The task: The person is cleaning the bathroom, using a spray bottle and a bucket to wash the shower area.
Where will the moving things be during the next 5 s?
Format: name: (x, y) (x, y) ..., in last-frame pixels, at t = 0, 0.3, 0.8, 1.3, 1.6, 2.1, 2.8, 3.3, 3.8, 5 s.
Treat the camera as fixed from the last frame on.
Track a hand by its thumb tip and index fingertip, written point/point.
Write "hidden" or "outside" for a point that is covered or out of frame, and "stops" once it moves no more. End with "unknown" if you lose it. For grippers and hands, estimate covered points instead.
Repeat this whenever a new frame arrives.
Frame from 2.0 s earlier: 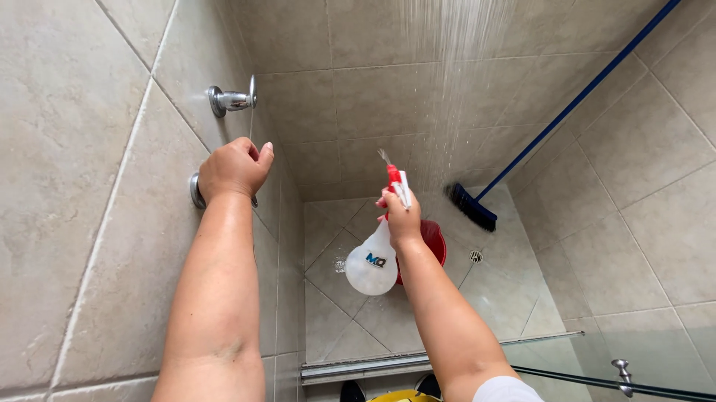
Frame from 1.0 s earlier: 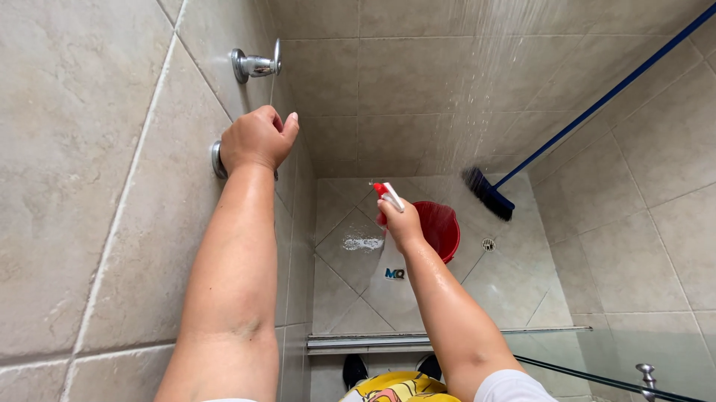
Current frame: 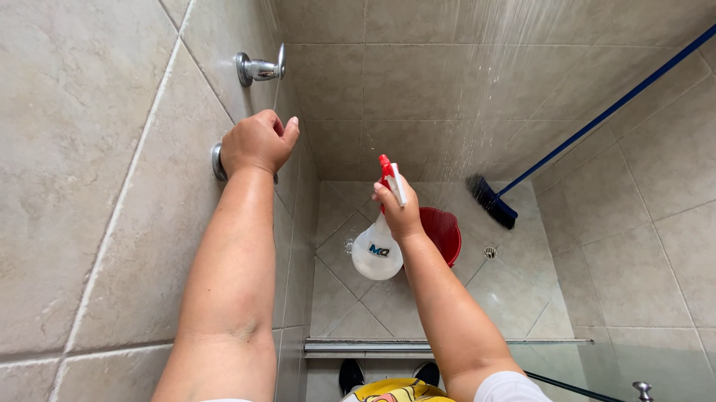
white spray bottle with red nozzle: (379, 234) (374, 233) (373, 260) (370, 261) (367, 258) (343, 227) (339, 211) (385, 264) (393, 307) (332, 237)
left hand: (293, 121)/(277, 139) (290, 120)/(275, 137) (280, 118)/(265, 133) (278, 117)/(265, 132) (274, 118)/(261, 131) (269, 119)/(258, 133) (261, 118)/(251, 135) (263, 112)/(251, 128) unknown
right hand: (376, 186)/(376, 178) (363, 189)/(362, 180) (342, 225)/(342, 220) (344, 219)/(346, 217) (335, 211)/(335, 209) (321, 178)/(322, 179) (312, 156)/(312, 155) (339, 231)/(344, 230) (349, 281)/(348, 274) (295, 122)/(293, 112)

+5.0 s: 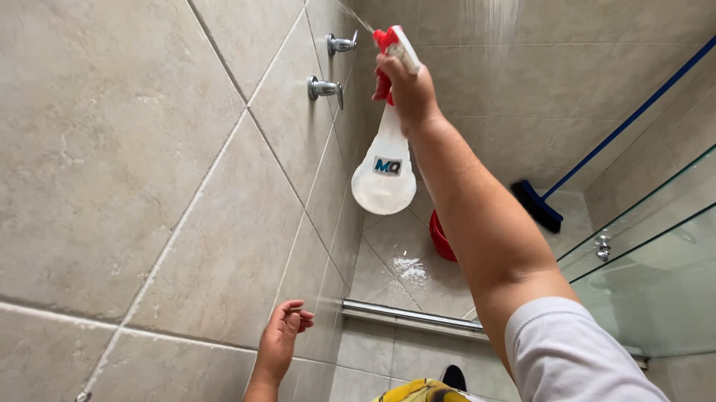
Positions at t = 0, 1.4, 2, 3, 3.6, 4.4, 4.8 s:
white spray bottle with red nozzle: (388, 145) (435, 253) (463, 315) (443, 289) (454, 264) (435, 246) (460, 247)
left hand: (297, 314)/(304, 304) (292, 317)/(299, 306) (271, 302)/(281, 287) (277, 305)/(284, 291) (307, 267)/(311, 255) (314, 233)/(320, 228) (320, 228)/(327, 223)
right hand: (379, 57)/(376, 58) (413, 192)/(415, 196) (424, 266)/(424, 266) (442, 234)/(442, 235) (445, 209)/(443, 210) (448, 199)/(446, 202) (498, 204)/(490, 207)

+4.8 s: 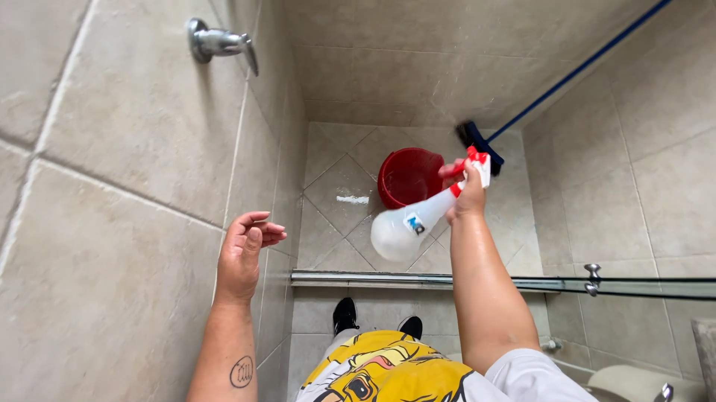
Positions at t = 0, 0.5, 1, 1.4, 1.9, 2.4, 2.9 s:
white spray bottle with red nozzle: (425, 212) (484, 163) (506, 149) (518, 149) (540, 115) (482, 322) outside
left hand: (255, 230)/(266, 215) (264, 213)/(274, 200) (264, 205)/(275, 194) (281, 194)/(292, 185) (284, 194)/(294, 186) (419, 232)/(434, 228) (395, 197)/(411, 193)
right hand: (466, 161)/(457, 164) (548, 103)/(537, 106) (582, 98)/(573, 99) (590, 92)/(581, 97) (619, 55)/(612, 53) (466, 285)/(469, 247) outside

